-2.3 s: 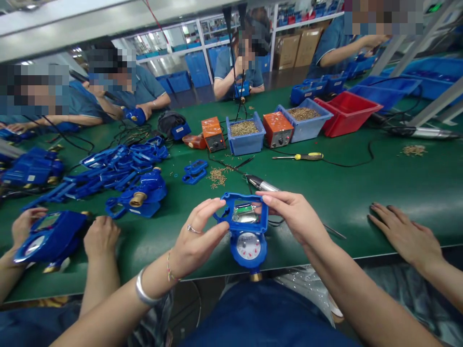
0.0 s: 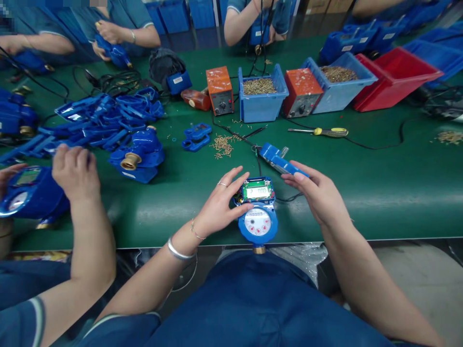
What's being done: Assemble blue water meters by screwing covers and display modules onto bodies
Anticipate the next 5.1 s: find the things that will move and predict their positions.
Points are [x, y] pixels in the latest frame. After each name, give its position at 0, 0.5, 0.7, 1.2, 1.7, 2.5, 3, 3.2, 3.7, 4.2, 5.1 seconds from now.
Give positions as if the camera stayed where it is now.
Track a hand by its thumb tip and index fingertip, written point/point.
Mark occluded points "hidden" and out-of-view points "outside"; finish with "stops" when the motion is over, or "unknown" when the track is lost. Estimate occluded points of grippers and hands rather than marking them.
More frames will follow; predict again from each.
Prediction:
blue meter cover with window: [282, 163] [285, 164] [286, 164] [308, 172] [321, 168] [309, 163] stops
black tweezers: [253, 133] [253, 133] [253, 133] [253, 133] [253, 133] [253, 133] [267, 127] [311, 123] [316, 190] [316, 189] [314, 194]
right hand: [294, 173]/[292, 162] [293, 178]/[290, 166] [296, 178]/[293, 165] [302, 186]/[321, 167] [315, 180]/[332, 166] [281, 139]/[274, 132] [273, 131]/[273, 131] [297, 129]/[295, 127] [303, 195]/[300, 190] [300, 196]/[294, 192] [297, 195]/[285, 194]

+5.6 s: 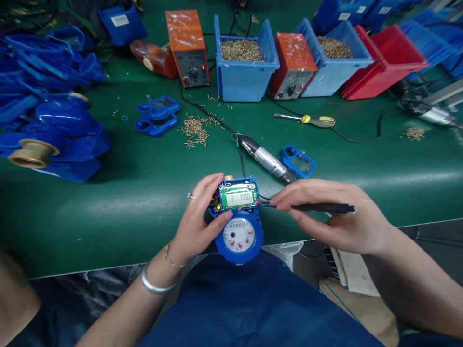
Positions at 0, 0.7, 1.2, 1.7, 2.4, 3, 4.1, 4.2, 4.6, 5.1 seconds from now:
black tweezers: [311, 207] [292, 193] [309, 191] [303, 191] [307, 188] [307, 189] [297, 177] stops
right hand: [290, 212]/[277, 214] [282, 202]/[267, 208] [290, 203]/[277, 204] [288, 203]/[274, 203] [287, 200]/[277, 199] [288, 200]/[280, 199] [281, 190]/[272, 196] [280, 189]/[273, 195] [276, 189]/[273, 196] [278, 186]/[271, 192]

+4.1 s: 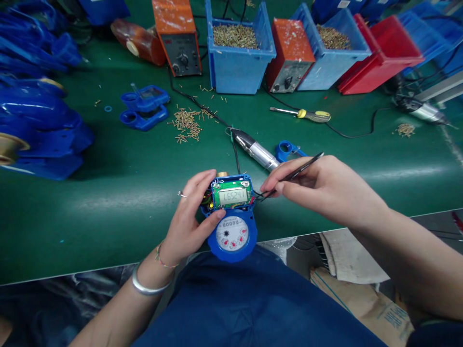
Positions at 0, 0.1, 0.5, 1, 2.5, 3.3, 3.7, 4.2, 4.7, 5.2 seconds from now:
black tweezers: [292, 174] [292, 174] [290, 175] [288, 174] [297, 175] [284, 177] [281, 175] [271, 170] [282, 166] [276, 168]
right hand: [275, 188]/[266, 195] [274, 187]/[266, 194] [270, 187]/[267, 194] [272, 184]/[264, 191] [269, 184]/[273, 187] [257, 188]/[263, 193] [254, 188]/[259, 191] [257, 173]/[258, 180] [261, 172]/[265, 178] [254, 180]/[260, 182]

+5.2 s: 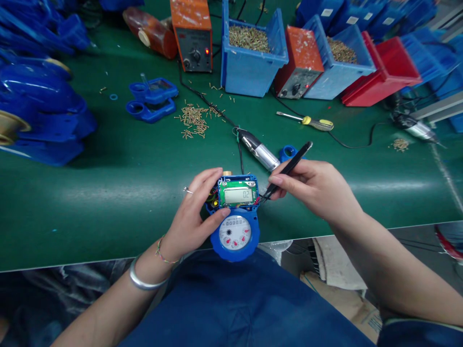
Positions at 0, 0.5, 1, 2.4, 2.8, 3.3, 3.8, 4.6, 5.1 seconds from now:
blue meter cover with window: [289, 153] [289, 153] [289, 153] [289, 153] [289, 153] [344, 169] [350, 171] [367, 170] [369, 172]
black tweezers: [287, 171] [267, 181] [267, 196] [366, 167] [348, 158] stops
left hand: [230, 210]/[227, 173] [231, 211]/[227, 173] [258, 216]/[269, 212] [156, 149]/[161, 136] [148, 189]/[150, 170] [160, 187]/[164, 172] [262, 217]/[272, 212] [272, 204]/[268, 205] [268, 205]/[266, 205]
right hand: [267, 180]/[270, 183] [261, 178]/[262, 187] [273, 198]/[269, 207] [382, 173]/[374, 166] [306, 171]/[317, 153] [296, 180]/[304, 158] [296, 177]/[306, 158] [299, 177]/[308, 159] [300, 177]/[309, 158]

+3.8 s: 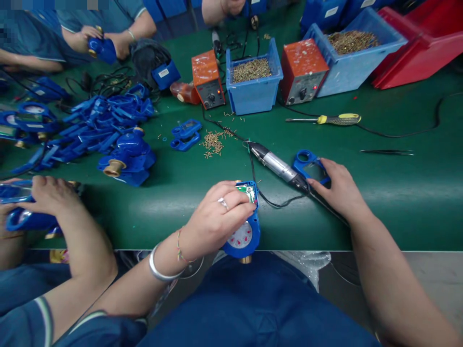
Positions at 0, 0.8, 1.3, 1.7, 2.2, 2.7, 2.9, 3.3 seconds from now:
left hand: [247, 214]/[254, 210] [260, 204]/[259, 205] [255, 205]/[257, 206] [255, 205]/[258, 207] [253, 205]/[258, 209] [249, 205]/[255, 210] stops

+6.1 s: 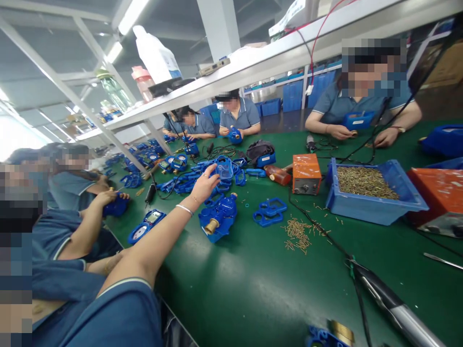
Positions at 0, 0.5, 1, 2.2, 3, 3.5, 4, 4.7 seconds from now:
blue water meter: [327, 337] [327, 337] [327, 337] [327, 337] outside outside outside outside
blue meter cover with window: [223, 172] [260, 189] [341, 303] outside outside outside outside hidden
left hand: [219, 181]/[222, 179] [249, 207]/[251, 202] [302, 290]/[311, 294] outside outside/[343, 338] outside/[338, 332] outside/[304, 331] unknown

